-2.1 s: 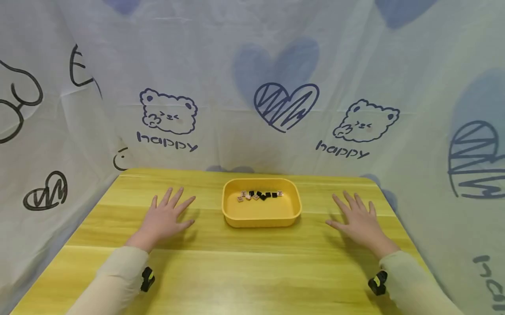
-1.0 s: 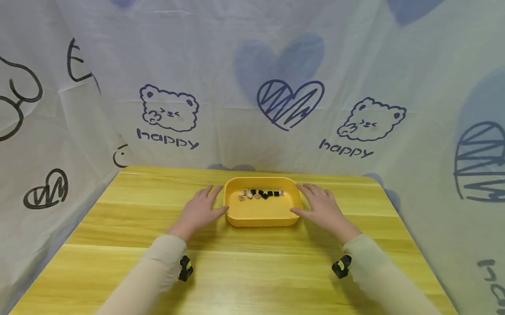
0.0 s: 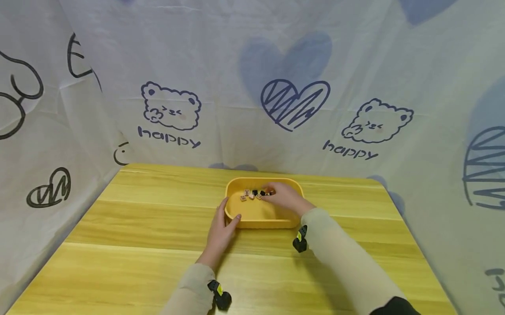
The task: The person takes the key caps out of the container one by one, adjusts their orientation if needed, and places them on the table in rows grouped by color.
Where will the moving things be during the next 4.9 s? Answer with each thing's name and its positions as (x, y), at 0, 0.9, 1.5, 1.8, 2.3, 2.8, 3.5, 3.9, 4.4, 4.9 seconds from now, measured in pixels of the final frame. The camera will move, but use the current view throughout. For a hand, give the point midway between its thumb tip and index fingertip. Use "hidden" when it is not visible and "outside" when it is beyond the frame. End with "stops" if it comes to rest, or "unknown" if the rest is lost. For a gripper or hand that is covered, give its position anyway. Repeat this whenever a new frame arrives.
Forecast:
pale pink keycap: (259, 197) (260, 198) (265, 204) (266, 206) (267, 209) (267, 214) (261, 236) (260, 244) stops
right hand: (259, 191) (258, 195) (263, 205) (263, 205) (262, 207) (262, 213) (260, 234) (257, 240) stops

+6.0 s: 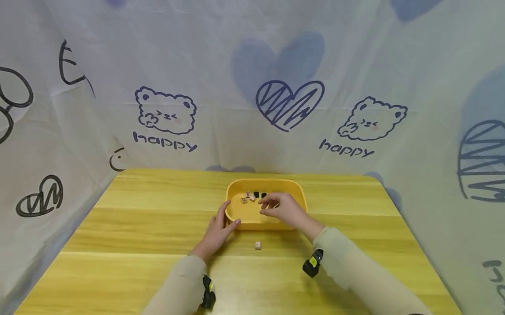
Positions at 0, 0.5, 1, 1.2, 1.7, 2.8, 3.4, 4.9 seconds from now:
pale pink keycap: (252, 198) (252, 198) (252, 199) (252, 199) (256, 207) (269, 214) (270, 232) (265, 246)
right hand: (257, 206) (252, 198) (251, 198) (250, 199) (253, 207) (264, 210) (266, 230) (261, 242)

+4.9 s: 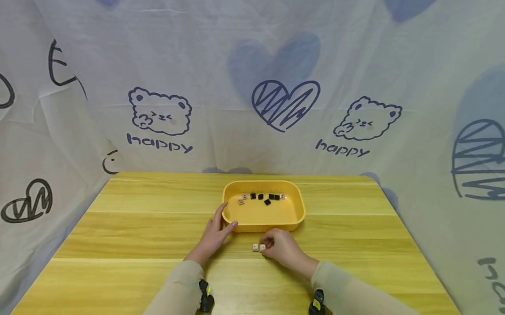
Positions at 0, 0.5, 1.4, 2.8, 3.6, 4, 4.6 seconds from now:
pale pink keycap: (241, 202) (241, 202) (241, 202) (241, 202) (241, 204) (246, 207) (260, 208)
right hand: (259, 243) (258, 243) (272, 225) (245, 196) (239, 203) (243, 208) (256, 206)

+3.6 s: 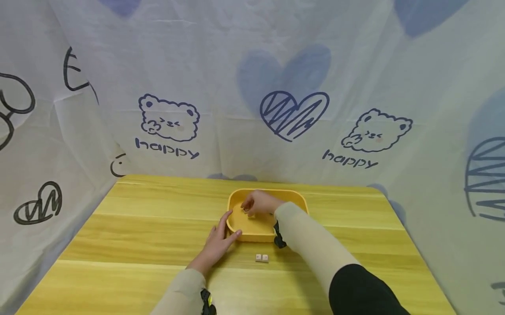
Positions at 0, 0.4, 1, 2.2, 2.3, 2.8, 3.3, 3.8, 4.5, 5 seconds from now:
pale pink keycap: (246, 211) (250, 214) (264, 215) (282, 230) (282, 235) (281, 257) (274, 260) stops
right hand: (244, 210) (248, 215) (261, 214) (278, 227) (277, 231) (276, 253) (270, 255) (269, 253) (269, 253) (275, 237)

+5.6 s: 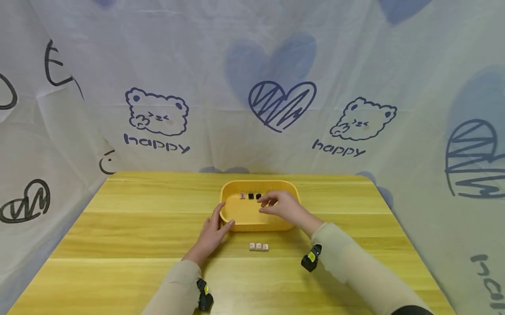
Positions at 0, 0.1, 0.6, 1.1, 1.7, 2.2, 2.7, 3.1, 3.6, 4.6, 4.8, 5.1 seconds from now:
pale pink keycap: (242, 196) (242, 196) (242, 196) (242, 196) (246, 203) (250, 206) (263, 209) (277, 217) (281, 235) (274, 247) stops
right hand: (256, 204) (254, 202) (242, 194) (239, 194) (242, 204) (248, 205) (259, 208) (272, 217) (277, 232) (269, 244) stops

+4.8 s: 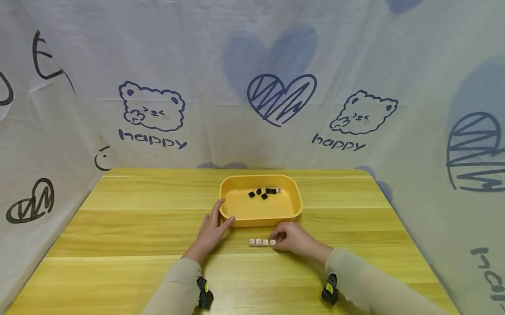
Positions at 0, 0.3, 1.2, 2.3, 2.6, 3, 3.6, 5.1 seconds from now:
pale pink keycap: (279, 191) (279, 191) (279, 191) hidden hidden (279, 191) (274, 194) (280, 204)
right hand: (268, 239) (268, 240) (268, 239) (274, 196) (270, 191) (268, 192) (266, 197) (275, 203)

